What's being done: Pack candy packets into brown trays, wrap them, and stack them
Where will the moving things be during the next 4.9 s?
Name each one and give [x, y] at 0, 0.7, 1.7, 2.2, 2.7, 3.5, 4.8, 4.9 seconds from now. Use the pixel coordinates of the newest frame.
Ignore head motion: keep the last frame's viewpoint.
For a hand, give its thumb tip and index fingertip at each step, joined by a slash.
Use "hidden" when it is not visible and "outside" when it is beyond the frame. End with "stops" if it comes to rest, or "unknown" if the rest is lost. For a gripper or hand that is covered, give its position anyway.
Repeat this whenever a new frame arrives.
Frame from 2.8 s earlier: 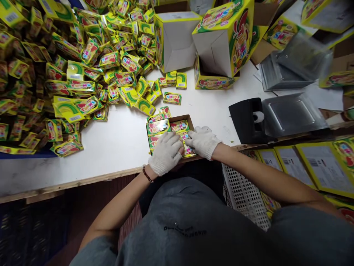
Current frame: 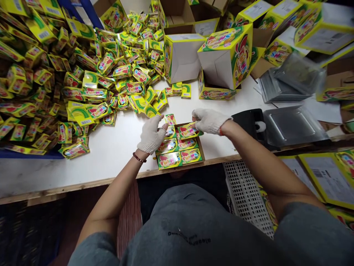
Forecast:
yellow-green candy packet: [188, 131] [181, 132] [184, 132] [184, 132] [184, 132] [184, 132] hidden hidden
yellow-green candy packet: [170, 120] hidden [194, 146] [188, 155] stops
yellow-green candy packet: [150, 112] [150, 112] [155, 115] [157, 117] [171, 119] [184, 143] stops
yellow-green candy packet: hidden hidden [138, 105] [138, 105] [138, 105] hidden [181, 131] [183, 130]
left hand: [168, 126]/[165, 121] [175, 123]/[170, 112] [166, 119]/[165, 116] [153, 117]/[151, 112] [160, 122]/[159, 116] unknown
right hand: [192, 126]/[191, 123] [186, 134]/[186, 134] [193, 144]/[190, 145] [194, 154]/[192, 149] [188, 123]/[189, 126] [190, 145]/[189, 142] [185, 128]/[183, 123] [187, 126]/[183, 119]

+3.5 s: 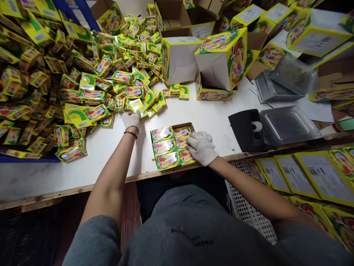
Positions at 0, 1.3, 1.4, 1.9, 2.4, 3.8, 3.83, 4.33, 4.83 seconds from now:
yellow-green candy packet: hidden hidden hidden hidden [162, 99] [170, 142] [169, 142] [162, 147] [162, 147]
yellow-green candy packet: hidden hidden hidden hidden hidden [153, 102] [153, 102] [149, 100] [163, 95]
right hand: [188, 145]/[188, 142] [184, 128]/[182, 124] [185, 127]/[182, 120] [193, 144]/[187, 133] [185, 148]/[179, 133] [184, 157]/[176, 149] [183, 156]/[175, 149] [186, 168]/[177, 161] [192, 127]/[190, 118]

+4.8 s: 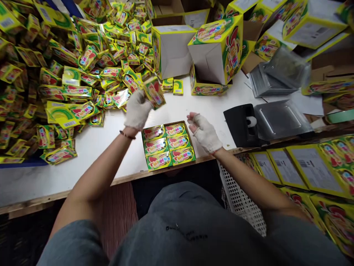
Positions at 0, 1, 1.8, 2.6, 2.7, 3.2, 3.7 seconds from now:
yellow-green candy packet: [154, 92] [174, 142] [177, 144] [177, 144] hidden hidden hidden
yellow-green candy packet: hidden hidden [167, 108] [171, 123] [165, 131] [158, 132] [169, 128]
left hand: [165, 107]/[160, 103] [146, 110]/[145, 106] [157, 124]/[151, 120] unknown
right hand: [187, 125]/[185, 116] [174, 143]/[169, 140] [159, 115]/[162, 103] [185, 131]/[177, 125] [177, 141]/[169, 134] [177, 149]/[166, 146] [177, 135]/[170, 123]

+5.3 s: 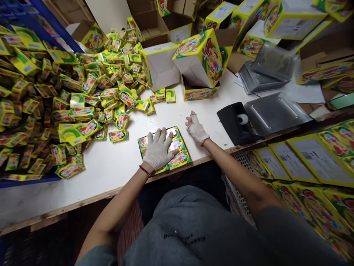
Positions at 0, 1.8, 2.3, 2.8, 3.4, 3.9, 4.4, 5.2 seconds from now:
clear plastic tray cover: [277, 113] hidden [166, 154] [165, 152] [166, 151] stops
left hand: [177, 150]/[172, 134] [173, 142]/[169, 126] [151, 145]/[151, 140] [182, 140]/[182, 130] [189, 151]/[186, 134] [191, 154]/[186, 133] [189, 152]/[184, 132] [191, 154]/[185, 134]

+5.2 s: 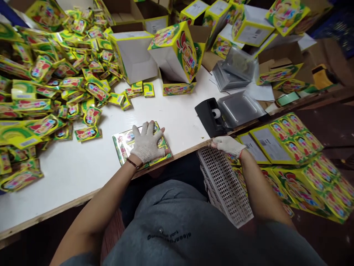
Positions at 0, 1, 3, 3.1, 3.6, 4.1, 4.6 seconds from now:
clear plastic tray cover: [142, 146] [142, 146] [148, 131] [147, 132] [147, 132] [146, 132] [120, 138]
left hand: [169, 150]/[163, 130] [162, 141]/[164, 128] [149, 155]/[154, 153] [149, 156]/[153, 155] [153, 158]/[157, 149] [158, 148]/[156, 146] [146, 152]/[152, 145]
right hand: [204, 144]/[211, 148] [168, 145]/[165, 138] [186, 147]/[190, 151] [175, 150]/[179, 153] [155, 147]/[160, 153] [179, 136]/[178, 139] [191, 148]/[187, 148]

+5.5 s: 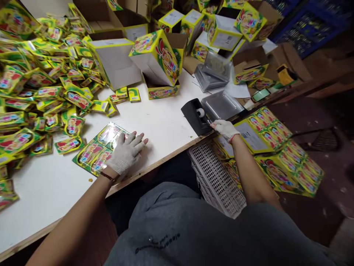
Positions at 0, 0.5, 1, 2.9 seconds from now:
clear plastic tray cover: [104, 151] [112, 155] [114, 154] [221, 167]
left hand: [138, 152]/[149, 144] [129, 167]/[134, 164] [129, 172]/[134, 168] unknown

